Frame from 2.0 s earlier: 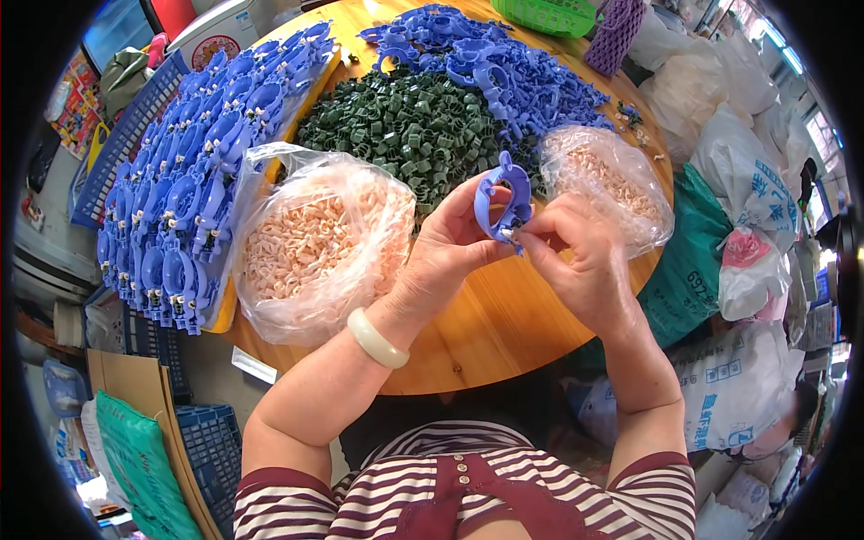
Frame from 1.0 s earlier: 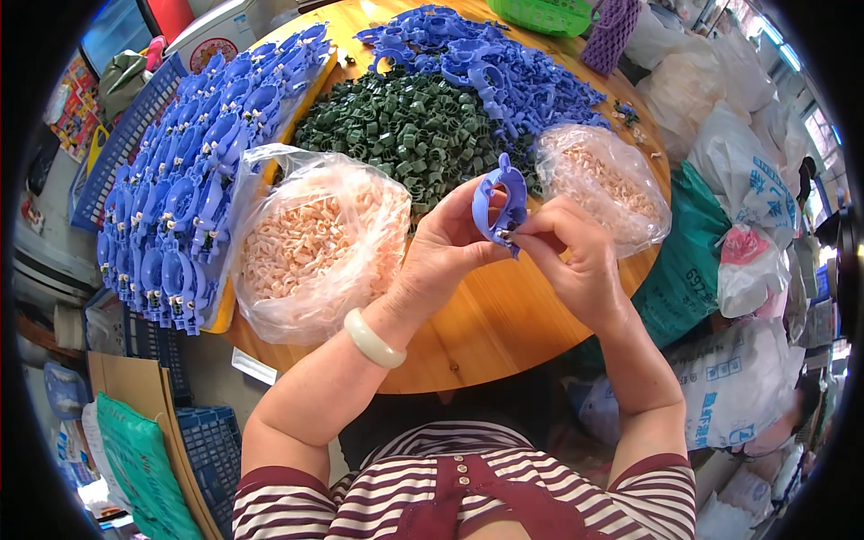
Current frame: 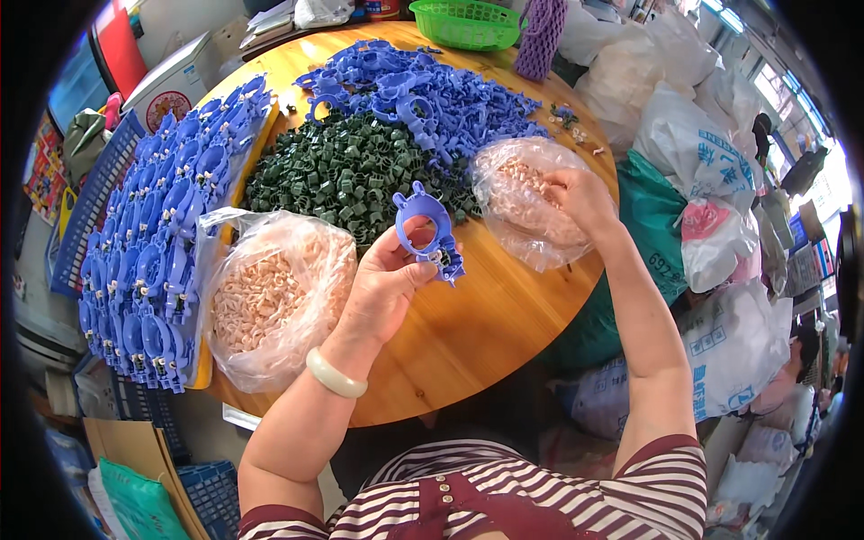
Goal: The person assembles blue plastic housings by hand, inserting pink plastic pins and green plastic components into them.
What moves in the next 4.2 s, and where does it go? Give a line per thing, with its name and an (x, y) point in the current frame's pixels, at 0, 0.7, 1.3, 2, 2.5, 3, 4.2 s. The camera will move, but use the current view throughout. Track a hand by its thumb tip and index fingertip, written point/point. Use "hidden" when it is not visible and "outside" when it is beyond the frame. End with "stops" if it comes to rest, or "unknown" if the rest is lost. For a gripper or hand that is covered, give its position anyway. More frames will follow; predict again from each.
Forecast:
blue plastic housing: (427, 232) (427, 230) (429, 230) (441, 239) (443, 241) (470, 249) (449, 257)
pink plastic pin: (435, 256) (433, 254) (436, 255) (449, 266) (452, 269) (456, 261) hidden
pink plastic pin: hidden (501, 216) (470, 243) (463, 248) (460, 253) (480, 267) hidden
left hand: (433, 268)/(431, 221) (430, 262)/(426, 215) (434, 267)/(429, 216) (450, 279)/(437, 214) (453, 283)/(442, 219) (445, 264)/(450, 238) (417, 250)/(426, 230)
right hand: (552, 191)/(548, 179) (516, 221)/(500, 212) (485, 243)/(474, 240) (469, 252)/(475, 247) (466, 255)/(475, 256) (477, 212)/(468, 213) (459, 241)/(467, 248)

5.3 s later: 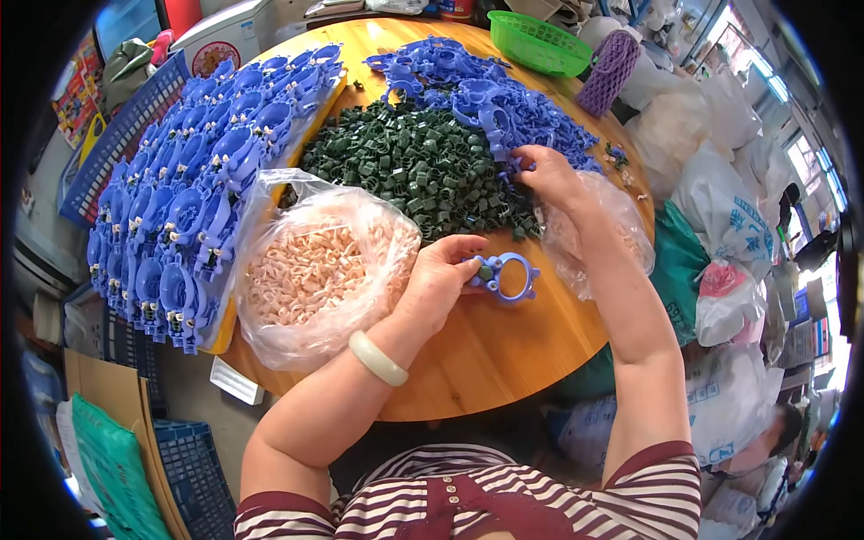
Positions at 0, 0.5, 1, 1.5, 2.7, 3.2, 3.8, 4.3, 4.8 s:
small blue plastic part: (514, 163) (533, 246) (504, 261) (507, 261) (505, 267) (511, 271) hidden hidden hidden
small blue plastic part: hidden hidden hidden hidden hidden (529, 164) (512, 277) (509, 285) (506, 288)
right hand: (520, 174)/(512, 157) (534, 229)/(531, 224) (513, 260)/(505, 249) (518, 267)/(515, 254) (518, 262)/(516, 252) (530, 167)/(529, 157) (524, 291)/(509, 271) (519, 300)/(510, 282) (518, 301)/(506, 283)

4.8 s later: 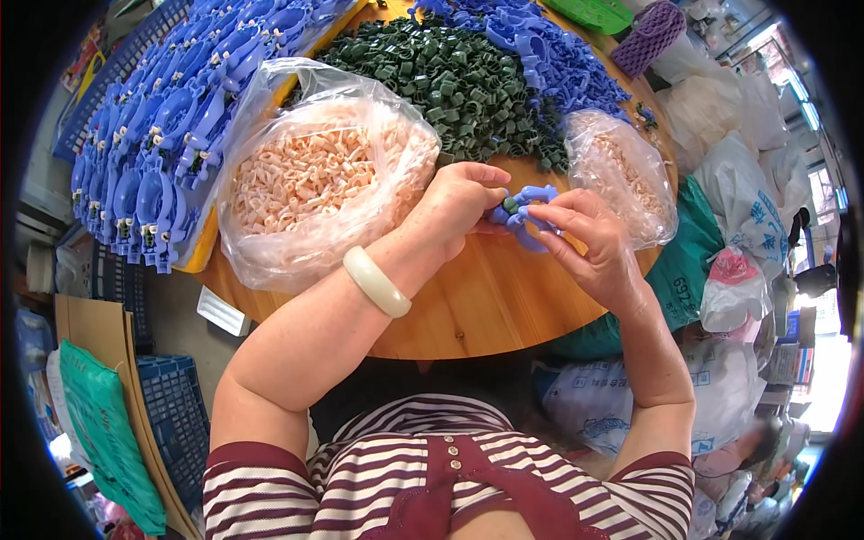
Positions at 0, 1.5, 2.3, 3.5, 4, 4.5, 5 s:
blue plastic housing: (527, 219) (526, 218) (528, 225) (533, 198) (537, 184) (551, 176) (181, 35)
left hand: (502, 190)/(506, 181) (505, 189)/(506, 182) (506, 191)/(507, 185) (506, 179)/(525, 153) (502, 186)/(525, 152) (513, 188)/(532, 145) (186, 47)/(173, 35)
right hand: (544, 235)/(534, 214) (541, 233)/(537, 215) (537, 246)/(535, 224) (577, 195)/(563, 185) (559, 211)/(564, 202) (579, 209)/(580, 182) (566, 219)/(563, 205)

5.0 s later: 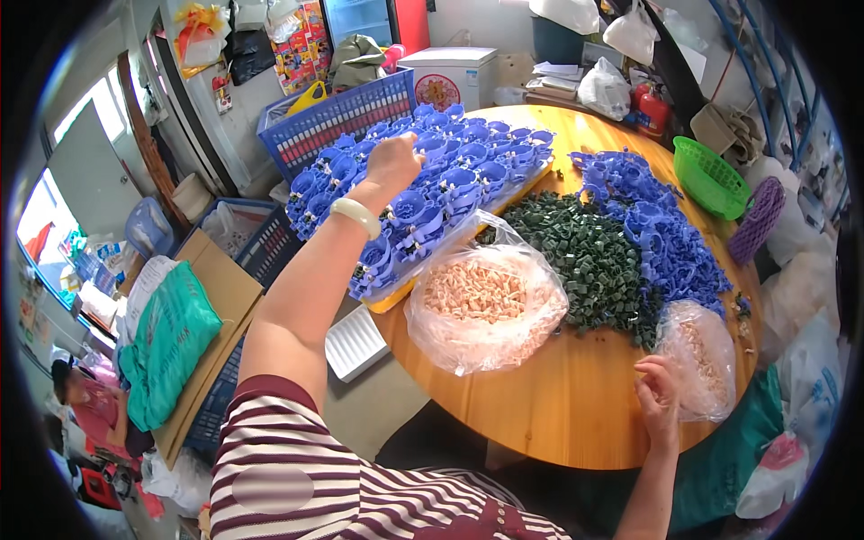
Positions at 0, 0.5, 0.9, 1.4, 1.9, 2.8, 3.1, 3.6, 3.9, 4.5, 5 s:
blue plastic housing: (424, 146) (428, 162) (428, 163) (428, 165) hidden hidden hidden hidden hidden hidden hidden
blue plastic housing: hidden hidden hidden hidden hidden (646, 221) (653, 234) (648, 345) (642, 337) (608, 310) (610, 315)
green plastic component: hidden hidden hidden hidden hidden hidden hidden hidden hidden (647, 345) (638, 365)
left hand: (426, 158)/(418, 141) (427, 178)/(417, 159) (423, 175)/(414, 156) (419, 179)/(412, 159) (464, 191)/(468, 165) (639, 258)/(651, 249) (639, 257)/(649, 251) (630, 354)/(640, 336) (635, 352)/(642, 338) (594, 307)/(608, 312) (598, 310)/(612, 317)
right hand: (639, 384)/(640, 372) (637, 383)/(634, 378) (634, 385)/(632, 379) (632, 385)/(631, 380) (632, 388)/(632, 383) (625, 386)/(624, 378) (626, 386)/(624, 377) (644, 367)/(644, 358) (624, 370)/(635, 356) (652, 350)/(653, 341) (638, 373)/(638, 367)

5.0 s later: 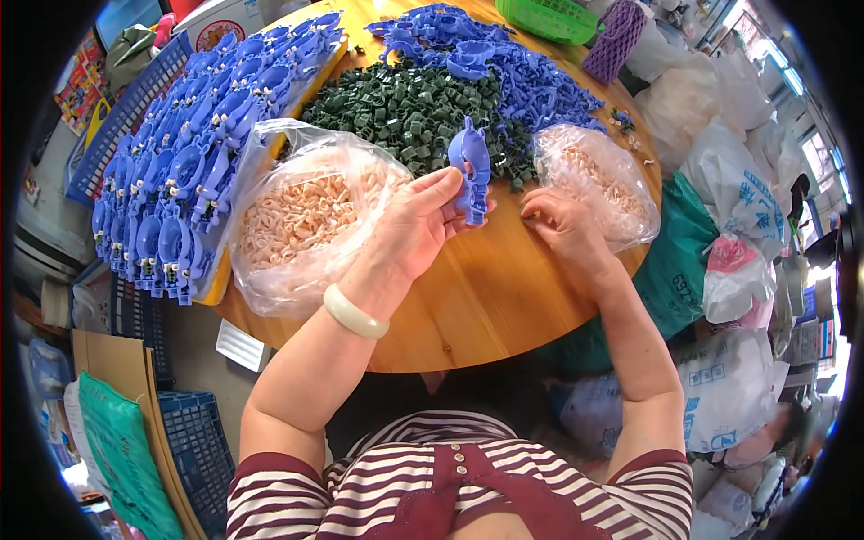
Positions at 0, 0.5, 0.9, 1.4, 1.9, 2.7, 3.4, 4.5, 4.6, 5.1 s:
blue plastic housing: (470, 170) (471, 176) (475, 180) (489, 183) (493, 179) (494, 179) (492, 182) (480, 164) (480, 150) (496, 184)
green plastic component: (531, 213) (528, 211) (534, 214) (507, 208) (506, 203) (503, 207) (498, 230) hidden hidden (515, 225)
pink plastic pin: hidden hidden hidden hidden hidden hidden hidden (318, 203) (341, 190) (516, 211)
left hand: (451, 171)/(474, 172) (455, 179)/(475, 177) (458, 182)/(476, 180) (476, 198)/(489, 175) (484, 202)/(494, 171) (484, 200)/(494, 169) (476, 197)/(496, 181) (471, 175)/(480, 168) (457, 172)/(467, 158) (492, 213)/(499, 170)
right hand: (534, 222)/(532, 215) (536, 223)/(536, 210) (539, 217)/(537, 210) (518, 219)/(524, 212) (508, 221)/(518, 215) (511, 244)/(511, 219) (494, 246)/(502, 215) (330, 201)/(323, 196) (357, 190)/(346, 184) (535, 209)/(531, 202)

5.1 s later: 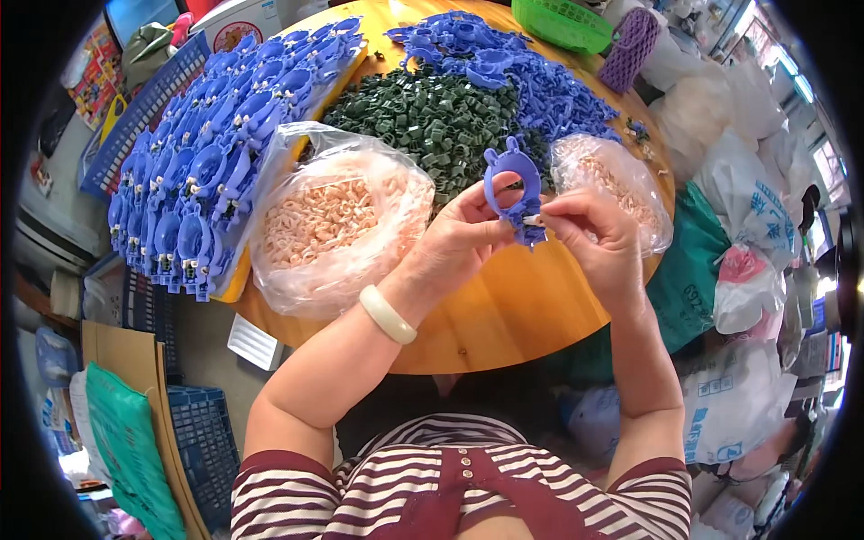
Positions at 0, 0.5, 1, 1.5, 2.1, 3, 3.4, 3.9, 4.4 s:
blue plastic housing: (514, 192) (519, 203) (522, 204) (512, 197) (512, 198) (519, 200) (521, 204) (526, 215) (523, 209)
pink plastic pin: (533, 219) (528, 231) (527, 232) (516, 224) (515, 226) (526, 231) (528, 234) (533, 244) (525, 237)
pink plastic pin: hidden hidden hidden hidden (600, 193) (546, 208) (536, 214) (539, 224) (540, 225)
left hand: (510, 220)/(517, 178) (519, 240)/(519, 179) (521, 245)/(520, 186) (510, 231)/(515, 183) (505, 225)/(512, 185) (519, 232)/(524, 187) (523, 241)/(521, 183) (525, 253)/(525, 189) (517, 236)/(524, 194)
right hand: (551, 217)/(548, 210) (539, 239)/(542, 230) (538, 240)/(539, 225) (612, 192)/(607, 180) (609, 191)/(607, 183) (556, 213)/(561, 208) (545, 223)/(550, 220) (547, 230)/(552, 226) (547, 231)/(552, 225)

